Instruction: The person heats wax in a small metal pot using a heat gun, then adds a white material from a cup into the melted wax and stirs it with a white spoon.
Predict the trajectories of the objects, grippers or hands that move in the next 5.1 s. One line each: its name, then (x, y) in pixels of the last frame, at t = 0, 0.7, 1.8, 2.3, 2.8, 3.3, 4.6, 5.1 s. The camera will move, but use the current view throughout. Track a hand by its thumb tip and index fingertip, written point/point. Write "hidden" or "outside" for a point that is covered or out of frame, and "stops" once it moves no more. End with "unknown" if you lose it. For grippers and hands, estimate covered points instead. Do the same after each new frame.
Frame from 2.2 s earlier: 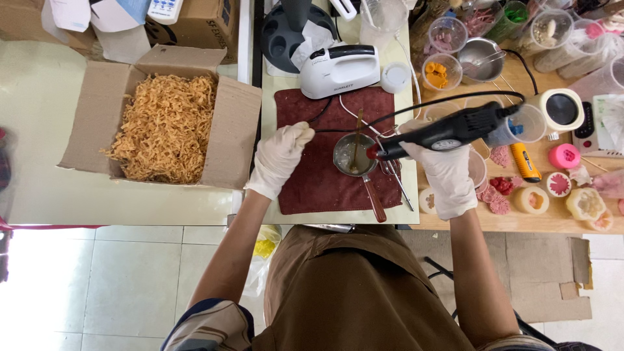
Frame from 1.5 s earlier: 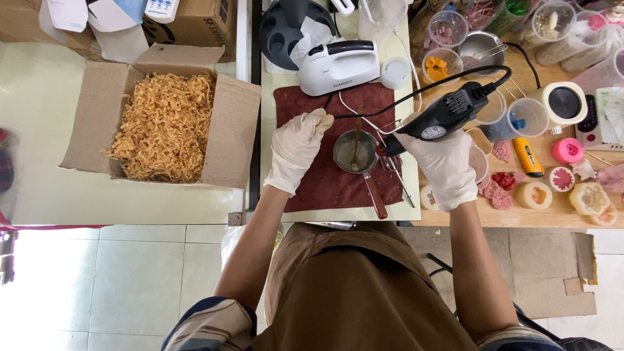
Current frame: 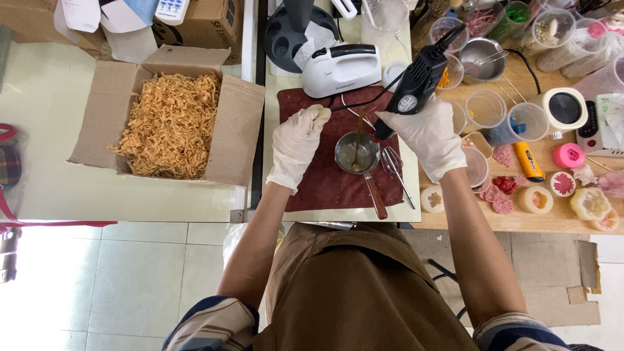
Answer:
black heat gun: (411, 90) (427, 94) (426, 97) (447, 117) (444, 117) (430, 110) (442, 125) (393, 100)
left hand: (323, 118)/(322, 116) (326, 117)/(323, 116) (324, 118)/(322, 118) (334, 119)/(328, 117) (335, 121)/(329, 119) (331, 122)/(328, 115) (342, 125)/(335, 122) (324, 125)/(318, 127)
right hand: (381, 116)/(399, 105) (391, 114)/(407, 105) (390, 120)/(406, 111) (408, 131)/(418, 122) (406, 133)/(413, 125) (393, 131)/(405, 124) (404, 142)/(410, 135) (369, 128)/(390, 111)

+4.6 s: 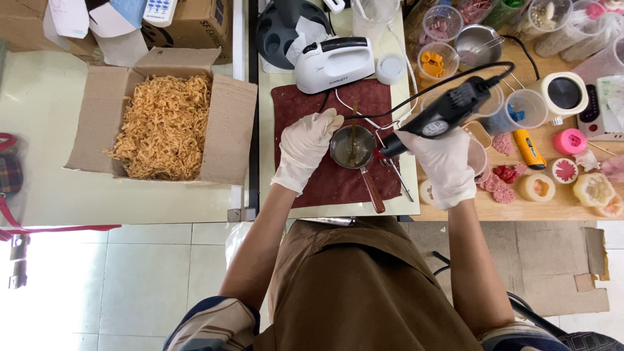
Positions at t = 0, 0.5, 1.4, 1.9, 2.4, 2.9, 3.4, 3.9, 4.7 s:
black heat gun: (439, 116) (388, 92) (385, 92) (388, 91) (387, 94) (385, 99) (384, 100) (385, 98) (380, 99)
left hand: (338, 119)/(331, 117) (320, 120)/(314, 123) (323, 120)/(314, 121) (318, 120)/(311, 116) (302, 123)/(294, 116) (302, 120)/(293, 113) stops
right hand: (401, 135)/(407, 128) (365, 121)/(386, 104) (363, 123)/(384, 103) (364, 119)/(385, 99) (365, 123)/(385, 99) (364, 129)/(387, 121) (361, 131)/(381, 119) (364, 128)/(387, 114) (360, 127)/(385, 115)

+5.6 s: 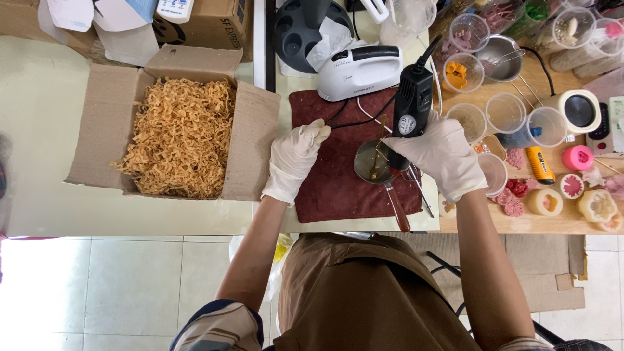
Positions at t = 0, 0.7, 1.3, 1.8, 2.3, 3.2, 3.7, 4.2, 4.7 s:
black heat gun: (409, 113) (411, 113) (415, 114) (409, 116) (430, 119) (431, 130) (446, 122) (406, 116) (368, 95)
left hand: (326, 129)/(319, 125) (325, 128)/(318, 125) (324, 128)/(316, 128) (326, 128)/(315, 126) (324, 128)/(316, 128) (330, 129)/(334, 124) (344, 123)/(345, 117) (311, 125)/(314, 111) (391, 105)/(357, 52)
right hand: (388, 142)/(410, 129) (389, 144)/(412, 135) (391, 143)/(414, 127) (385, 148)/(407, 132) (391, 138)/(397, 129) (393, 141)/(402, 127) (408, 135)/(416, 129) (372, 133)/(386, 120) (341, 137)/(358, 119)

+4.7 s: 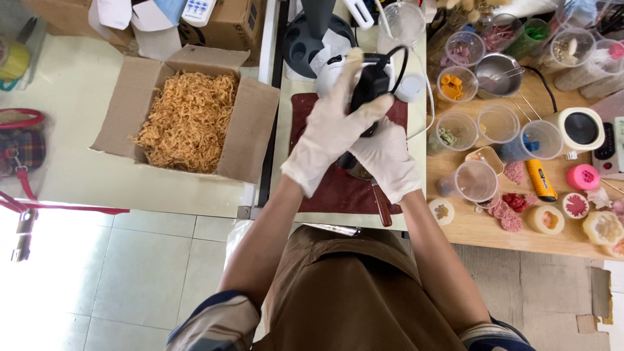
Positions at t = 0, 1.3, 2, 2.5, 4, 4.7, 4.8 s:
black heat gun: (368, 98) (291, 112) (282, 136) stops
small metal pot with wooden handle: (359, 164) (359, 164) (368, 164) (372, 162) (370, 164) (375, 161) (375, 161)
long gold stirring spoon: hidden (369, 152) (384, 164) (382, 165) (378, 163) (404, 155) (404, 155)
metal mixer beater: (411, 181) (411, 181) (411, 181) (411, 181) (411, 181) (418, 187) (425, 184)
left hand: (384, 102)/(357, 57) (324, 127)/(288, 92) (388, 206)/(389, 208) (345, 192)/(347, 180) (337, 182)/(332, 169) (362, 180)/(368, 165) (372, 178)/(378, 165)
right hand: (343, 137)/(361, 122) (363, 127)/(377, 118) (401, 163)/(397, 158) (395, 162)/(389, 157) (399, 159)/(395, 153) (423, 217)/(424, 216) (419, 216)/(420, 219)

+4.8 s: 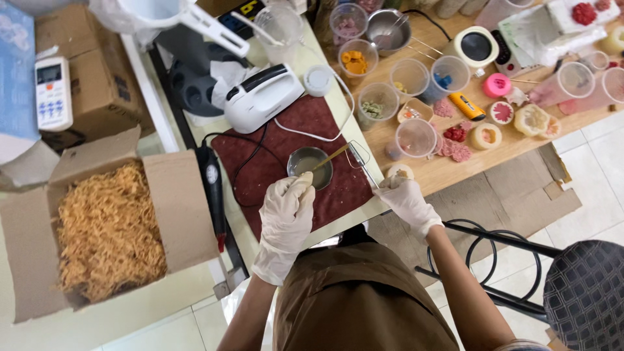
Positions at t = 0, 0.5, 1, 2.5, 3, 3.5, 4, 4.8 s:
small metal pot with wooden handle: (310, 168) (310, 168) (310, 168) (310, 168) (310, 168) (317, 150) (317, 138) (483, 18)
metal mixer beater: (365, 165) (541, 50) outside hidden hidden hidden hidden hidden
left hand: (310, 192)/(309, 178) (451, 134)/(451, 128) (534, 42)/(525, 42) outside (369, 148)/(356, 141) (301, 191)/(272, 171) (304, 179)/(291, 174) (462, 65)/(442, 60)
right hand: (376, 190)/(379, 192) (441, 153)/(435, 146) (530, 83)/(523, 87) (545, 1)/(540, 4) (467, 74)/(458, 73) (416, 153)/(405, 156) (453, 147)/(443, 148) (498, 60)/(491, 34)

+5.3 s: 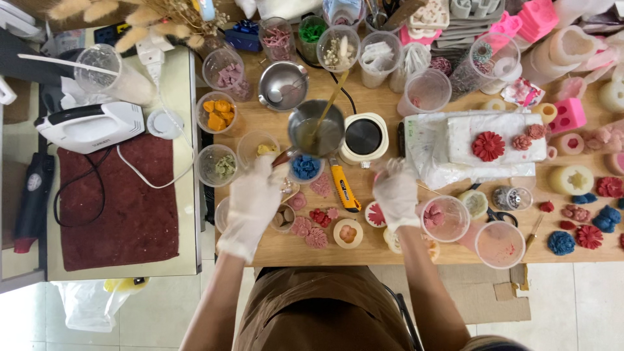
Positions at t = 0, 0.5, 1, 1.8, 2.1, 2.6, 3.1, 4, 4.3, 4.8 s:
small metal pot with wooden handle: (317, 128) (367, 131) (367, 135) (357, 140) stops
clear plastic cup of white material: (110, 75) (110, 75) (110, 75) (110, 75) (102, 82) (99, 59) (285, 174) (333, 122) (332, 121) (326, 116)
long white plastic spoon: (66, 63) (66, 63) (66, 63) (66, 63) (66, 63) (66, 63) (66, 63) (377, 133) (362, 120) (349, 122)
left hand: (282, 170)/(272, 174) (346, 171)/(340, 167) (354, 179)/(330, 157) (165, 174)/(163, 169) (132, 100)/(28, 75) (130, 73)/(11, 41) (294, 212)/(283, 143) (345, 153)/(352, 88) (342, 154)/(348, 87) (339, 141)/(338, 76)
right hand: (388, 168)/(383, 168) (356, 193)/(356, 195) (355, 189)/(353, 191) (349, 182)/(344, 185) (322, 185)/(317, 192) (325, 204)/(325, 205) (331, 160)/(340, 111) (402, 143)/(392, 135) (406, 137)/(398, 129) (380, 138)/(376, 136)

